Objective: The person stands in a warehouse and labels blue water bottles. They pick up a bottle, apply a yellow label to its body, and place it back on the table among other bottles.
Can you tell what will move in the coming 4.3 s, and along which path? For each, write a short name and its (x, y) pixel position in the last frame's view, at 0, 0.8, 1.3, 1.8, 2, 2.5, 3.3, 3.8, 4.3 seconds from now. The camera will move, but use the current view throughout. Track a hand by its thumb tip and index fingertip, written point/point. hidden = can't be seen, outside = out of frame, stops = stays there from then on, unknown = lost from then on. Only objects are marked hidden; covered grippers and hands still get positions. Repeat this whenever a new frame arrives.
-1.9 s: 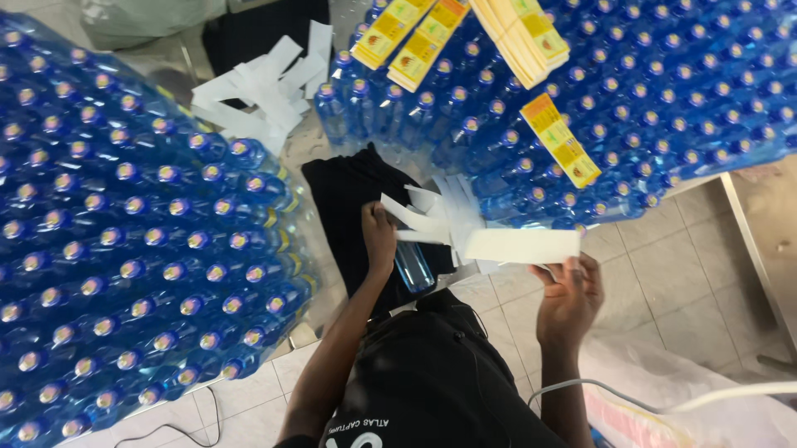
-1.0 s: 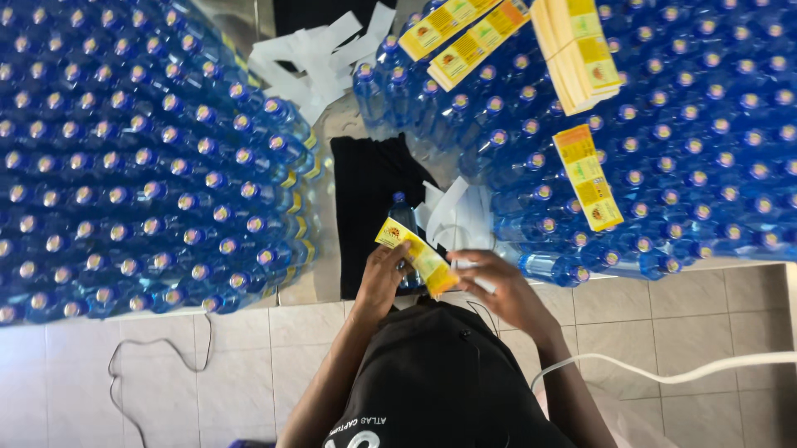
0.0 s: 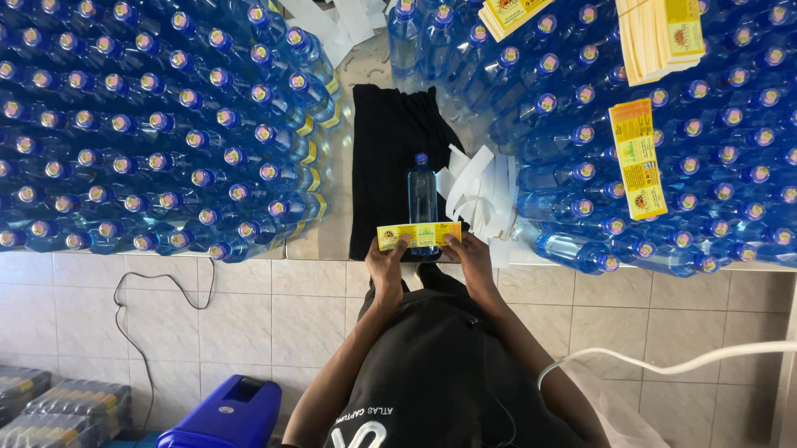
blue water bottle: (423, 204) (423, 204) (423, 204) (387, 223) (355, 228) (310, 238) (280, 295) (252, 324) (243, 302)
yellow label: (420, 235) (421, 234) (425, 234) (427, 256) (430, 246) (417, 241) (391, 237) (390, 247) (379, 248)
left hand: (411, 238)/(399, 238) (412, 235)/(396, 235) (414, 236)/(386, 225) (404, 229)/(394, 216) (407, 218)/(396, 210) (412, 226)/(376, 189) (392, 281)/(394, 260) (382, 291)/(395, 278) (383, 258)/(373, 232)
right hand: (442, 234)/(443, 236) (444, 234)/(445, 237) (418, 237)/(454, 230) (426, 272)/(464, 246) (422, 265)/(473, 235) (399, 245)/(425, 212) (391, 255)/(422, 216) (402, 285)/(412, 243) (381, 264)/(381, 232)

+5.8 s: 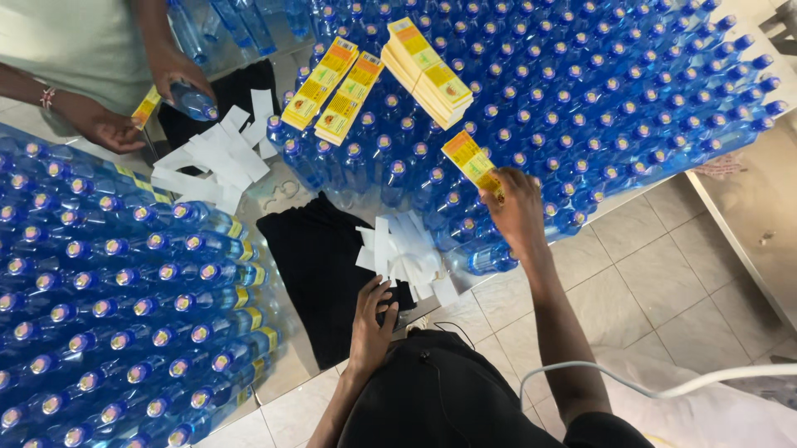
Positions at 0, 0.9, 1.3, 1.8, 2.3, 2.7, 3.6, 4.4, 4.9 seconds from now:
blue water bottle: hidden hidden hidden hidden hidden (241, 314) (242, 280) (318, 286) (341, 294)
yellow label: hidden hidden hidden hidden hidden hidden hidden (312, 265) (325, 275)
thin stack of yellow labels: (474, 165) (470, 163) (420, 218) (362, 262) (350, 271) (344, 285) (283, 377) (312, 342) (331, 317)
left hand: (394, 306)/(390, 283) (409, 292)/(407, 272) (413, 244)/(408, 218) (339, 243)/(345, 220) (319, 264)/(349, 235) (321, 279)/(359, 258) (272, 375)/(306, 340) (337, 356)/(317, 304) (345, 331)/(335, 281)
right hand: (482, 193)/(492, 173) (472, 186)/(486, 156) (426, 247)/(434, 208) (405, 257)/(387, 249) (381, 280)/(367, 271) (382, 269)/(378, 256) (255, 288)/(255, 253) (340, 296)/(337, 265) (352, 306)/(357, 271)

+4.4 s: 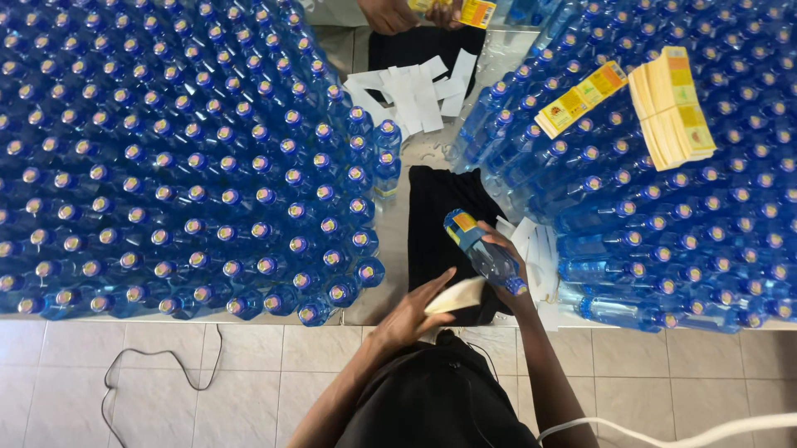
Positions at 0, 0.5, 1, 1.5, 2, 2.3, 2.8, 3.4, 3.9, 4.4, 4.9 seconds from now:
blue water bottle: (483, 251) (503, 269) (511, 274) (510, 269) (442, 222) (404, 206) (394, 209) hidden hidden hidden hidden
yellow label: (462, 229) (471, 244) (476, 247) (474, 244) (417, 221) hidden hidden hidden hidden hidden hidden
thin stack of yellow labels: (455, 296) (478, 284) (483, 288) (479, 281) (430, 296) (415, 301) (409, 274) outside hidden hidden hidden
thick stack of yellow labels: (671, 108) (671, 108) (671, 108) (671, 108) (671, 108) (671, 108) (671, 108) (671, 108) (671, 108) (650, 102) (651, 104)
left hand: (455, 320)/(453, 266) (473, 303)/(478, 253) (480, 306)/(486, 255) (473, 302)/(476, 258) (438, 294)/(456, 293) (427, 300)/(438, 282) (413, 265)/(420, 256) (448, 284)/(477, 252) (546, 324)/(564, 308) (474, 329)/(486, 302) (603, 299)/(612, 284)
right hand: (474, 269)/(483, 241) (482, 284)/(502, 255) (489, 286)/(512, 256) (487, 281)/(510, 252) (425, 235)/(435, 213) (394, 227)/(408, 192) (399, 212)/(390, 208) (552, 251)/(551, 236) (634, 125)/(622, 91) (626, 102)/(683, 56) (634, 132)/(692, 82)

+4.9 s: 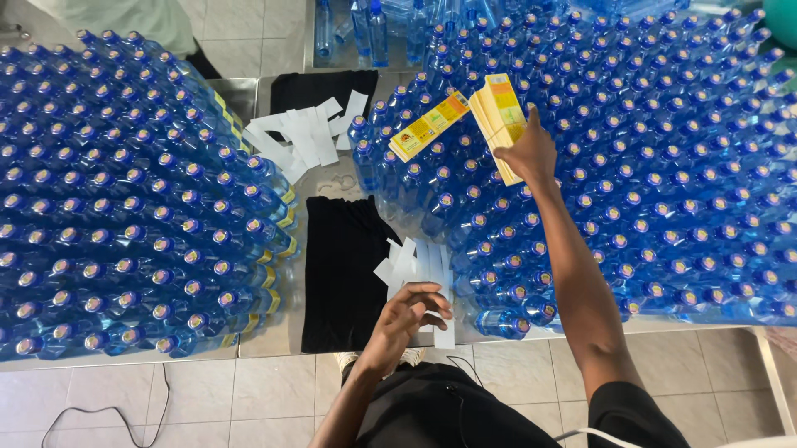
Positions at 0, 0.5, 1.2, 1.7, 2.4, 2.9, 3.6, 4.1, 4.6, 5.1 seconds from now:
thick stack of yellow labels: (503, 127) (417, 244) (345, 290) (341, 292) (396, 286) (464, 273) (600, 149) (589, 156) (591, 153) (607, 155)
medium stack of yellow labels: hidden hidden hidden hidden (430, 296) (499, 325) (622, 376) (633, 357) (571, 246) (553, 227)
left hand: (423, 306)/(440, 291) (425, 249)/(433, 230) (353, 309)/(361, 290) (347, 314)/(358, 292) (417, 289)/(408, 248) (492, 273)/(457, 233) (617, 143)/(601, 133) (594, 162)/(569, 149) (593, 163)/(564, 138) (407, 260)/(403, 239)
right hand: (494, 152)/(536, 105) (415, 277)/(432, 214) (344, 327)/(355, 280) (336, 331)/(359, 288) (422, 329)/(421, 295) (494, 372)/(486, 326) (600, 412)/(595, 385) (613, 395)/(617, 370) (558, 282)/(582, 255) (544, 267)/(571, 238)

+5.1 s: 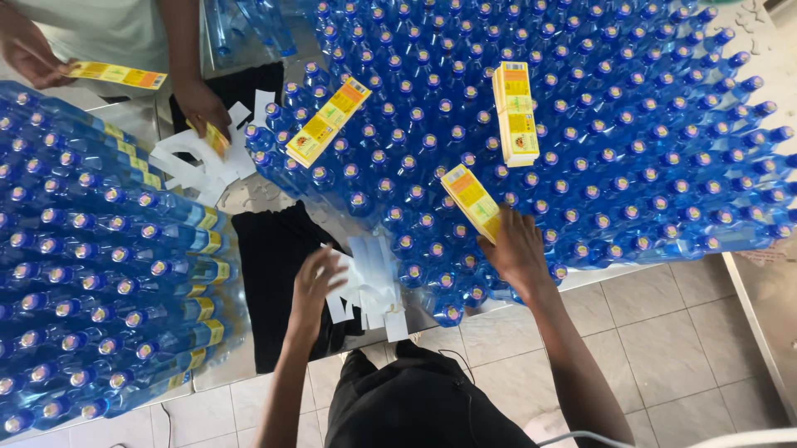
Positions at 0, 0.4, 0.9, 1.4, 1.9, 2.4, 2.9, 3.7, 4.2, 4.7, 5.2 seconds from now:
medium stack of yellow labels: (474, 204) (479, 209) (484, 214) (488, 220) stops
yellow label: hidden hidden hidden (501, 206) (508, 202) (333, 316) (276, 349) (250, 362) (313, 325) (315, 314) (317, 328)
blue water bottle: (443, 305) (443, 305) (443, 305) (443, 305) (443, 305) (443, 305) (427, 322) (292, 289) stops
left hand: (332, 267)/(329, 245) (308, 318)/(313, 301) (257, 338)/(271, 320) (271, 356)/(285, 339) (320, 339)/(334, 328) (319, 310)/(325, 298) (278, 331)/(286, 322) (245, 331)/(277, 336) (303, 315)/(310, 311) (300, 308)/(310, 312) (306, 319)/(312, 315)
right hand: (478, 243)/(501, 208) (483, 232)/(505, 204) (496, 222)/(524, 195) (516, 215)/(530, 194) (527, 215)/(530, 208) (424, 323)/(453, 314) (408, 328)/(456, 319) (291, 282)/(291, 280) (316, 315)/(309, 293) (308, 325)/(306, 296) (297, 332)/(302, 311)

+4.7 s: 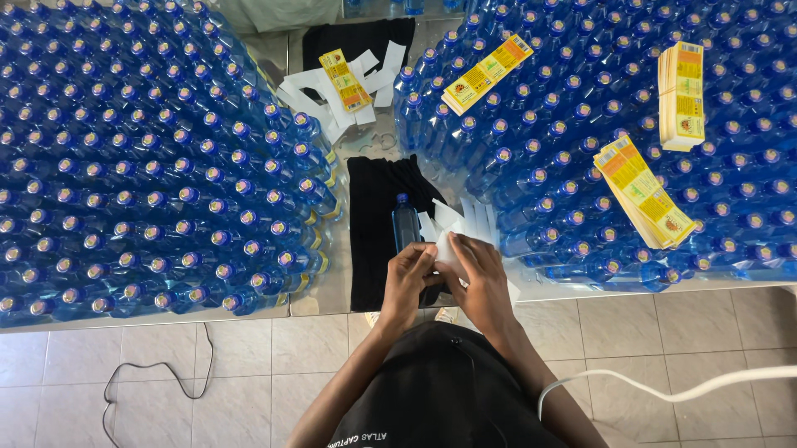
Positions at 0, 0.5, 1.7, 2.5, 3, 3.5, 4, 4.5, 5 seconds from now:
yellow label: (448, 255) (452, 267) (440, 280) (461, 284) (499, 282) (527, 288) (397, 277) (404, 278) (409, 265)
white backing strip: hidden hidden hidden hidden (461, 243) (461, 216) (465, 236) stops
left hand: (433, 247)/(440, 254) (440, 258)/(441, 257) (439, 270)/(440, 253) (449, 276)/(457, 267) (462, 235)/(470, 238) (455, 214)/(454, 220) (380, 271)/(381, 268) (390, 274)/(392, 275) (401, 264)/(397, 274)
right hand: (440, 264)/(449, 235) (438, 266)/(443, 248) (462, 279)/(460, 263) (462, 280)/(459, 273) (520, 306)/(518, 297) (512, 312)/(506, 301) (445, 286)/(442, 275) (426, 274)/(427, 282) (428, 261)/(431, 262)

